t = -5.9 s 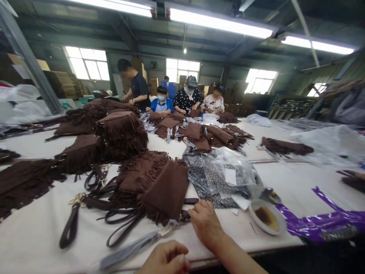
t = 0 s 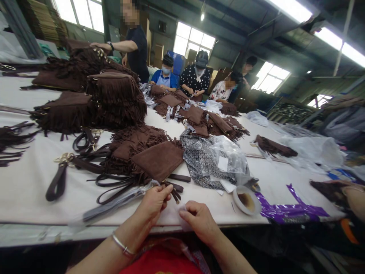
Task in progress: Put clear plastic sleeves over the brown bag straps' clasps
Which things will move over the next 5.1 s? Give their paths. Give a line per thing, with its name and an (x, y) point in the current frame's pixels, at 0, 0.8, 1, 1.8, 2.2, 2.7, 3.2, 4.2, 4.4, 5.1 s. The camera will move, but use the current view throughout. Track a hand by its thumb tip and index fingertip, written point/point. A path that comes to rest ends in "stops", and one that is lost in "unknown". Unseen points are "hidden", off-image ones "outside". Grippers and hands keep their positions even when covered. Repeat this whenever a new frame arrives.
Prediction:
brown fringed bag with strap: (159, 161) (159, 162) (158, 163) (156, 161) (156, 161) (158, 162) (158, 163) (157, 173) (156, 173) (156, 176)
short clear plastic sleeve: (184, 216) (174, 203) (172, 203) (168, 198) (168, 200) (166, 194) (167, 195) (143, 221) (136, 222) (141, 228)
left hand: (175, 185)/(170, 192) (173, 190)/(167, 198) (158, 186)/(158, 192) (152, 184)/(148, 190) (153, 184)/(149, 190) (155, 183)/(151, 189) (156, 183)/(153, 189) (130, 188)/(125, 196) (130, 196)/(130, 203) (141, 214)/(142, 221)
right hand: (182, 213)/(187, 221) (174, 197)/(174, 207) (170, 194)/(171, 204) (168, 190)/(167, 201) (168, 199)/(166, 201) (168, 199)/(166, 188) (169, 191)/(171, 186) (143, 211)/(144, 209) (141, 207)/(141, 206) (142, 210)/(143, 220)

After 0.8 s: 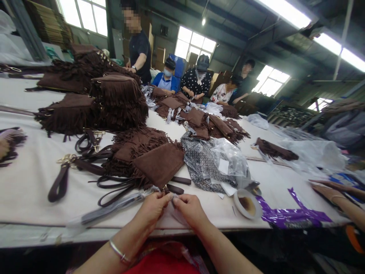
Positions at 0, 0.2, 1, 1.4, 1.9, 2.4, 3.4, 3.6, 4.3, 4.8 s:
brown fringed bag with strap: (160, 164) (159, 165) (158, 164) (157, 163) (159, 164) (160, 165) (158, 175) (157, 175) (157, 178) (156, 179)
short clear plastic sleeve: (175, 205) (173, 205) (170, 201) (169, 202) (167, 197) (168, 198) (144, 223) (137, 225) (142, 230) (144, 225)
left hand: (174, 193)/(168, 200) (159, 188)/(159, 194) (153, 187)/(149, 192) (154, 186)/(150, 192) (156, 186)/(152, 191) (157, 186)/(154, 191) (131, 190)/(126, 198) (131, 198)/(131, 206) (142, 217)/(143, 224) (142, 231)/(148, 215)
right hand: (175, 199)/(175, 210) (171, 197)/(172, 207) (169, 193)/(168, 204) (170, 202)/(167, 204) (169, 202)/(167, 190) (170, 193)/(172, 189) (144, 213)/(145, 211) (142, 209)/(142, 208) (143, 212)/(144, 222) (142, 211)/(143, 222)

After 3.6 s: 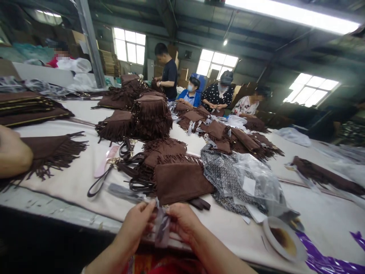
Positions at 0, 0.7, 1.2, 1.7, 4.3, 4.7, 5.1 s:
short clear plastic sleeve: (162, 226) (165, 232) (168, 228) (163, 235) hidden (166, 215) (167, 220)
left hand: (158, 200)/(157, 207) (166, 219)/(166, 226) (165, 233)/(171, 219) (167, 219)/(167, 237) unknown
right hand: (167, 212)/(167, 211) (167, 215)/(167, 225) (167, 214)/(167, 225) (167, 220)/(166, 232) unknown

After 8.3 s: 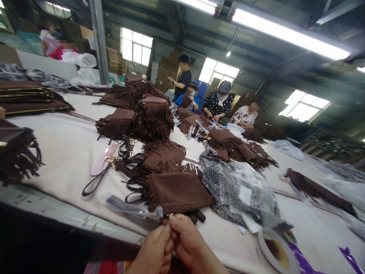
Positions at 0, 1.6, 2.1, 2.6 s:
brown fringed bag with strap: (179, 192) (199, 121) stops
left hand: (171, 223)/(173, 241) (217, 140)/(214, 143) unknown

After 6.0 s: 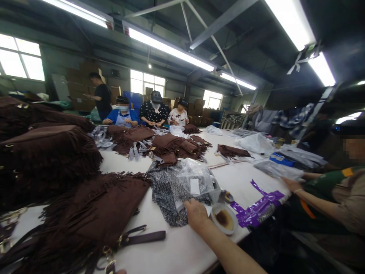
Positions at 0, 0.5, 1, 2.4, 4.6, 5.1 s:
right hand: (191, 209)/(186, 206) (173, 233)/(172, 236) (122, 263)/(122, 269) outside (106, 273)/outside (106, 273)/(111, 270)

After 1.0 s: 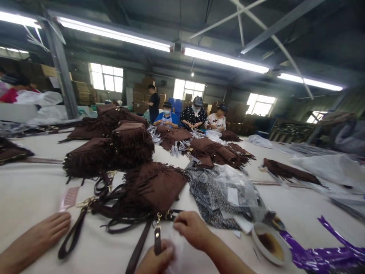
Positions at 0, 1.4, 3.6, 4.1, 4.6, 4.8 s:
long clear plastic sleeve: (177, 250) outside (170, 256) (168, 257) (167, 271) (166, 259)
right hand: (176, 225)/(175, 230) (180, 264)/(181, 273) (166, 226)/(164, 236) (165, 226)/(166, 227) (161, 224)/(162, 224) (164, 229)/(165, 233)

